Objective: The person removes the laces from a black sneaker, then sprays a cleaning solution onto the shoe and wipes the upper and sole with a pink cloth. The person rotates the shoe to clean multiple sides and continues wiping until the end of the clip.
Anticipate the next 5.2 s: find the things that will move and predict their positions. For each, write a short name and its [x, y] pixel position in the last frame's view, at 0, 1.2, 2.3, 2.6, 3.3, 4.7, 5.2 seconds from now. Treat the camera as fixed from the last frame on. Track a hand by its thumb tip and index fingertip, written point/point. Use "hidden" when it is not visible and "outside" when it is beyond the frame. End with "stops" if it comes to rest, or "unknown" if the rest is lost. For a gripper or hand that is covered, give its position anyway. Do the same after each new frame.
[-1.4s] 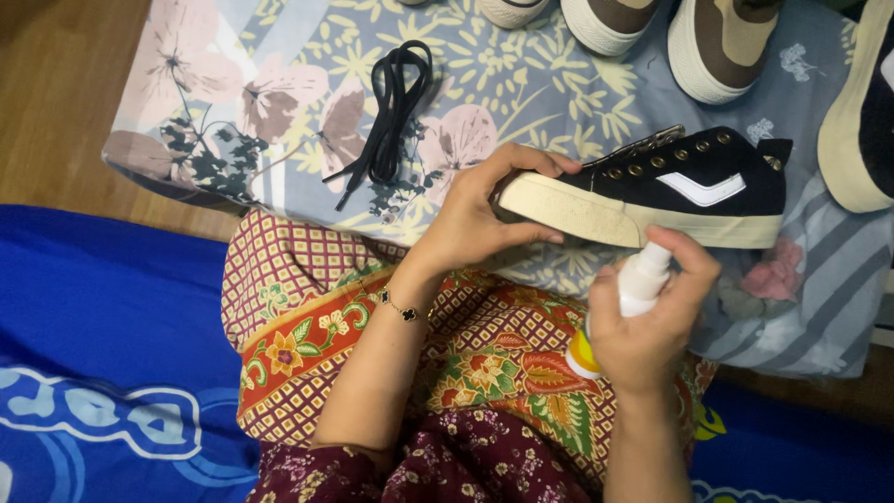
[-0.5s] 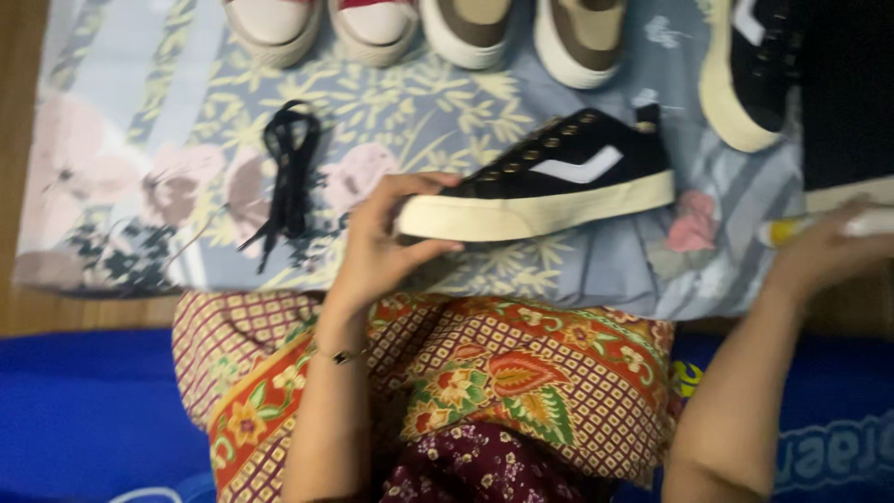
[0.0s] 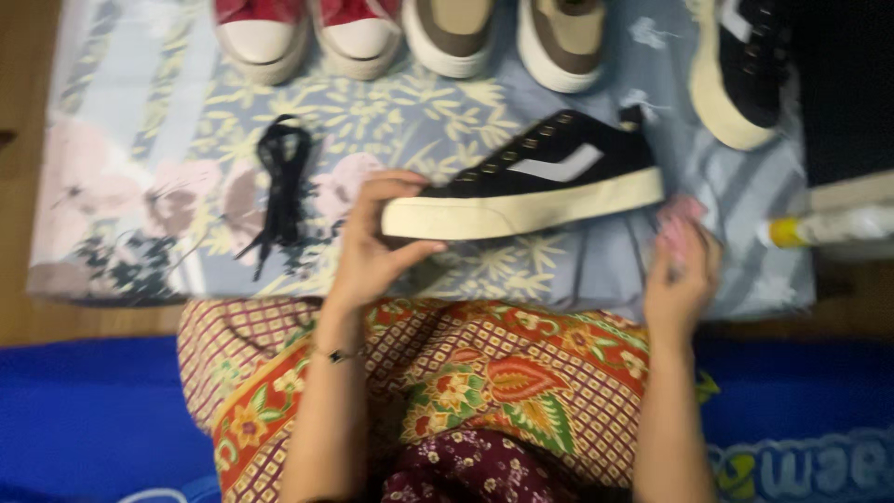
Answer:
black sneaker with cream sole: [534, 182] [517, 176] [503, 169] [485, 166] [487, 158] [552, 175] [534, 177]
pink and gray cloth: [680, 231] [410, 203] [483, 205] [468, 202] [473, 224] [508, 178] [603, 161]
left hand: [448, 247]/[416, 193] [434, 232]/[430, 192] [437, 252]/[430, 208] [431, 245]/[416, 205] [433, 247]/[405, 208] [453, 235]/[443, 181] [446, 226]/[437, 177]
right hand: [669, 240]/[700, 223] [385, 231]/[363, 211] [482, 224]/[459, 212] [456, 215]/[436, 208] [470, 243]/[448, 216] [508, 219]/[513, 192] [592, 185]/[598, 154]

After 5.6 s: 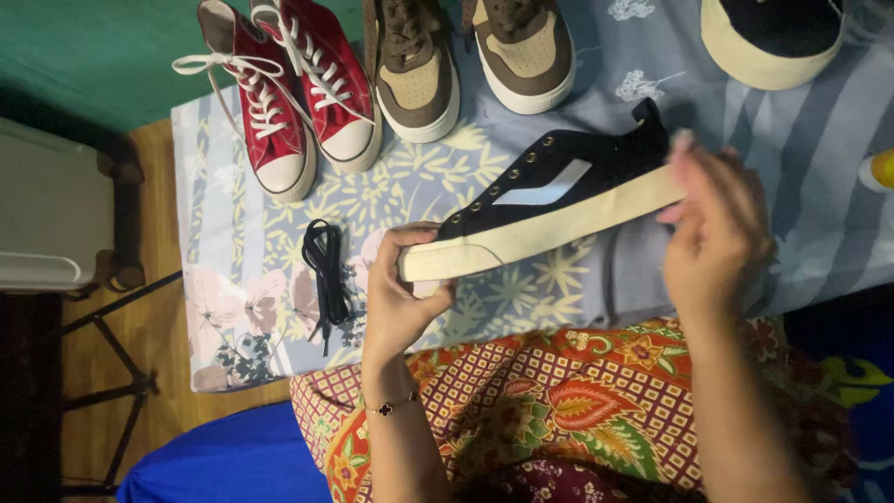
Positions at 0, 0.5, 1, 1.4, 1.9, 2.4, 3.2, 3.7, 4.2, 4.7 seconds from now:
black sneaker with cream sole: [538, 200] [538, 205] [515, 186] [527, 191] [494, 232] [511, 224] [540, 201] [550, 204] [540, 210] [545, 216]
pink and gray cloth: [684, 175] [616, 168] [390, 218] [434, 213] [543, 233] [433, 273] [689, 179] [464, 191] [447, 218] [430, 243]
left hand: [453, 283]/[433, 240] [458, 280]/[428, 237] [442, 274]/[409, 224] [447, 275]/[422, 227] [445, 298]/[427, 248] [441, 301]/[426, 256] [458, 286]/[430, 227] [447, 271]/[414, 217] [454, 279]/[426, 222] [457, 291]/[436, 237]
right hand: [684, 183]/[669, 151] [624, 188]/[601, 171] [417, 240]/[378, 228] [462, 232]/[421, 217] [547, 246]/[528, 246] [444, 313]/[435, 310] [709, 184]/[699, 170] [512, 223]/[493, 216] unknown

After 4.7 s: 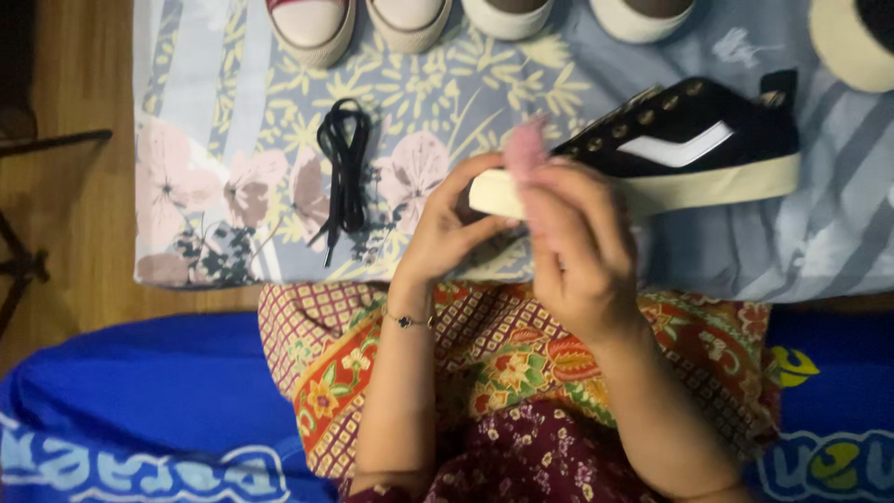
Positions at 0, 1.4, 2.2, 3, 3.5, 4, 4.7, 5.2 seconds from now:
black sneaker with cream sole: [650, 158] [633, 163] [652, 165] [657, 185] [742, 255] [784, 217] [759, 201] [862, 213]
pink and gray cloth: [531, 156] outside [869, 139] [808, 171] outside hidden hidden outside
left hand: [517, 224]/[509, 159] [515, 216]/[508, 161] [525, 232]/[526, 171] [634, 249]/[635, 136] [758, 334]/[708, 180] [805, 293]/[777, 146] [783, 289]/[807, 182] [704, 179]/[655, 99]
right hand: [561, 205]/[554, 181] [867, 105]/[893, 85] [837, 149]/[834, 128] [792, 216]/[825, 185] [884, 281]/outside outside outside outside

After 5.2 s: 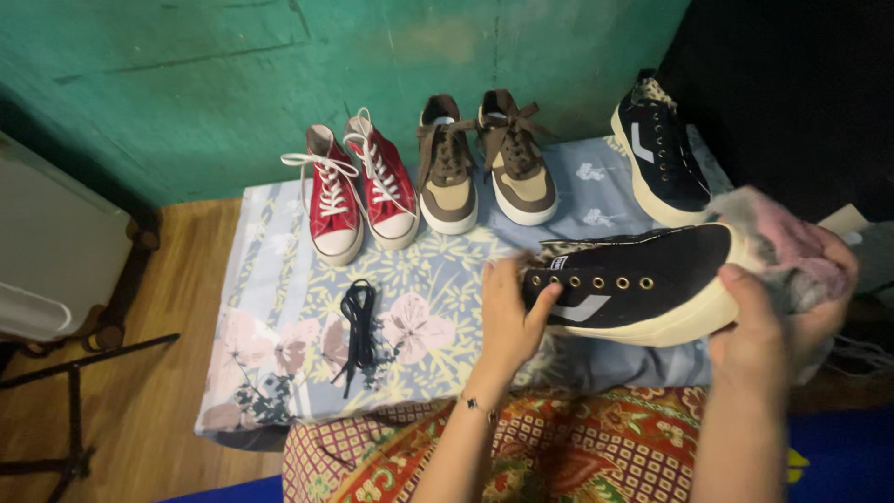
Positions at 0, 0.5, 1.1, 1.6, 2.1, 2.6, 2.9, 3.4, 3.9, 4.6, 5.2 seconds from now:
black sneaker with cream sole: [636, 284] [523, 306] [518, 299] [514, 302] [526, 303] [522, 290] [536, 289] [550, 297] [547, 299] [540, 296] [536, 303]
white and yellow spray bottle: [807, 271] [807, 271] [807, 271] [807, 271] [807, 271] [807, 271] [807, 271] [807, 271] [760, 293] [496, 337] [593, 292]
pink and gray cloth: [782, 249] [649, 288] [601, 258] [579, 304] [653, 305] [585, 264] [592, 261] [661, 327] stops
left hand: [564, 286]/[527, 254] [518, 317]/[480, 310] [515, 314]/[483, 316] [515, 312]/[482, 316] [497, 320]/[472, 316] [495, 314]/[443, 278] [491, 339]/[454, 290] [505, 350]/[457, 285] [502, 350]/[448, 281] [489, 348]/[441, 285] [493, 350]/[439, 287]
right hand: [725, 279]/[799, 236] [641, 286]/[652, 276] [613, 281]/[600, 254] [583, 323]/[576, 302] [648, 321]/[652, 289] [581, 269]/[584, 250] [587, 266]/[592, 249] [697, 315]/[762, 290] [770, 273]/[803, 220] [492, 339]/[479, 297] [583, 297]/[583, 252]

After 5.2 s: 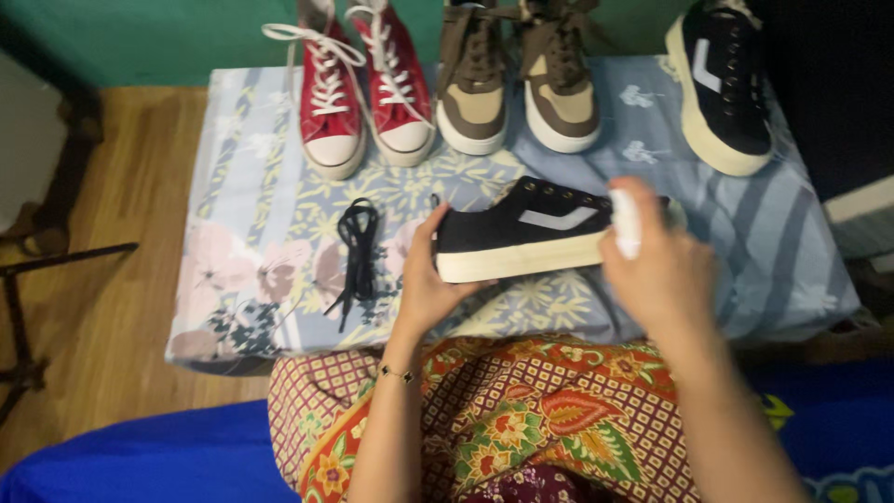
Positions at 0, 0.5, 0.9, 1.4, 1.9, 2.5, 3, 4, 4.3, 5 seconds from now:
black sneaker with cream sole: [552, 233] [558, 233] [568, 234] [572, 238] [571, 236] [547, 240] [561, 248] [537, 235] [552, 233] [576, 250]
white and yellow spray bottle: [629, 231] [629, 250] [774, 246] [846, 238] [828, 251] stops
pink and gray cloth: [676, 270] [676, 270] [676, 270] [676, 270] [650, 290] [560, 228] [625, 213] [513, 217] [470, 239] [658, 218]
left hand: [495, 280]/[442, 204] [497, 276]/[448, 202] [513, 281]/[460, 205] [502, 280]/[462, 204] [495, 283]/[464, 210] [494, 287]/[459, 219] [494, 290]/[457, 221] [488, 283]/[439, 214] [491, 280]/[436, 210] [511, 287]/[478, 227]
right hand: [612, 233]/[623, 180] [617, 248]/[636, 197] [738, 232]/[834, 208] [821, 230]/outside [654, 286]/[667, 268] [555, 227]/[553, 224] [600, 210]/[599, 209] [491, 211]/[485, 204] [487, 249]/[479, 233] [643, 213]/[640, 210]

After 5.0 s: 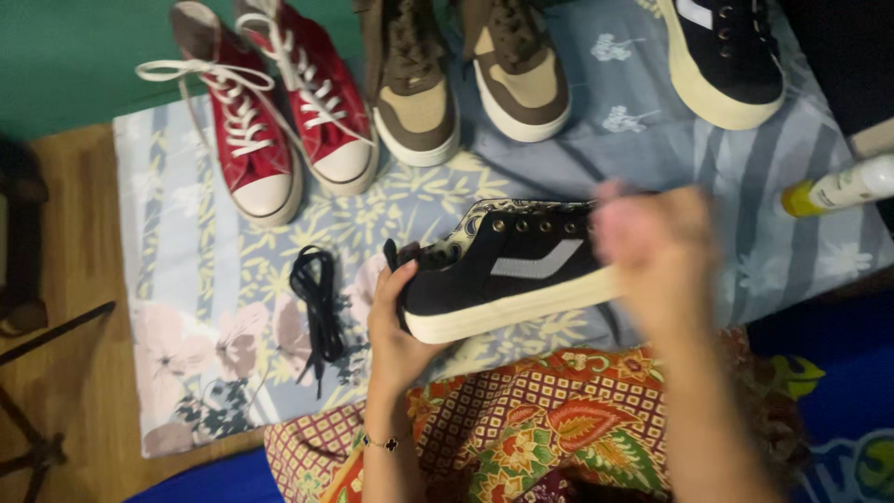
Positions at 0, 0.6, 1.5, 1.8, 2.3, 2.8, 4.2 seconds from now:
black sneaker with cream sole: [531, 270] [528, 253] [514, 251] [513, 250] [500, 251] [454, 281] [451, 281]
pink and gray cloth: [622, 224] [710, 190] [584, 232] [594, 203] [465, 283] [450, 285] [473, 219]
left hand: [465, 321]/[413, 263] [462, 314]/[405, 246] [462, 314]/[408, 243] [453, 315]/[401, 245] [438, 319]/[373, 252] [421, 326]/[352, 256] [423, 335]/[350, 258]
right hand: [602, 225]/[597, 224] [702, 180]/[707, 165] [566, 264]/[561, 244] [608, 252]/[591, 227] [438, 320]/[415, 316] [425, 330]/[407, 316] [454, 261]/[430, 246]

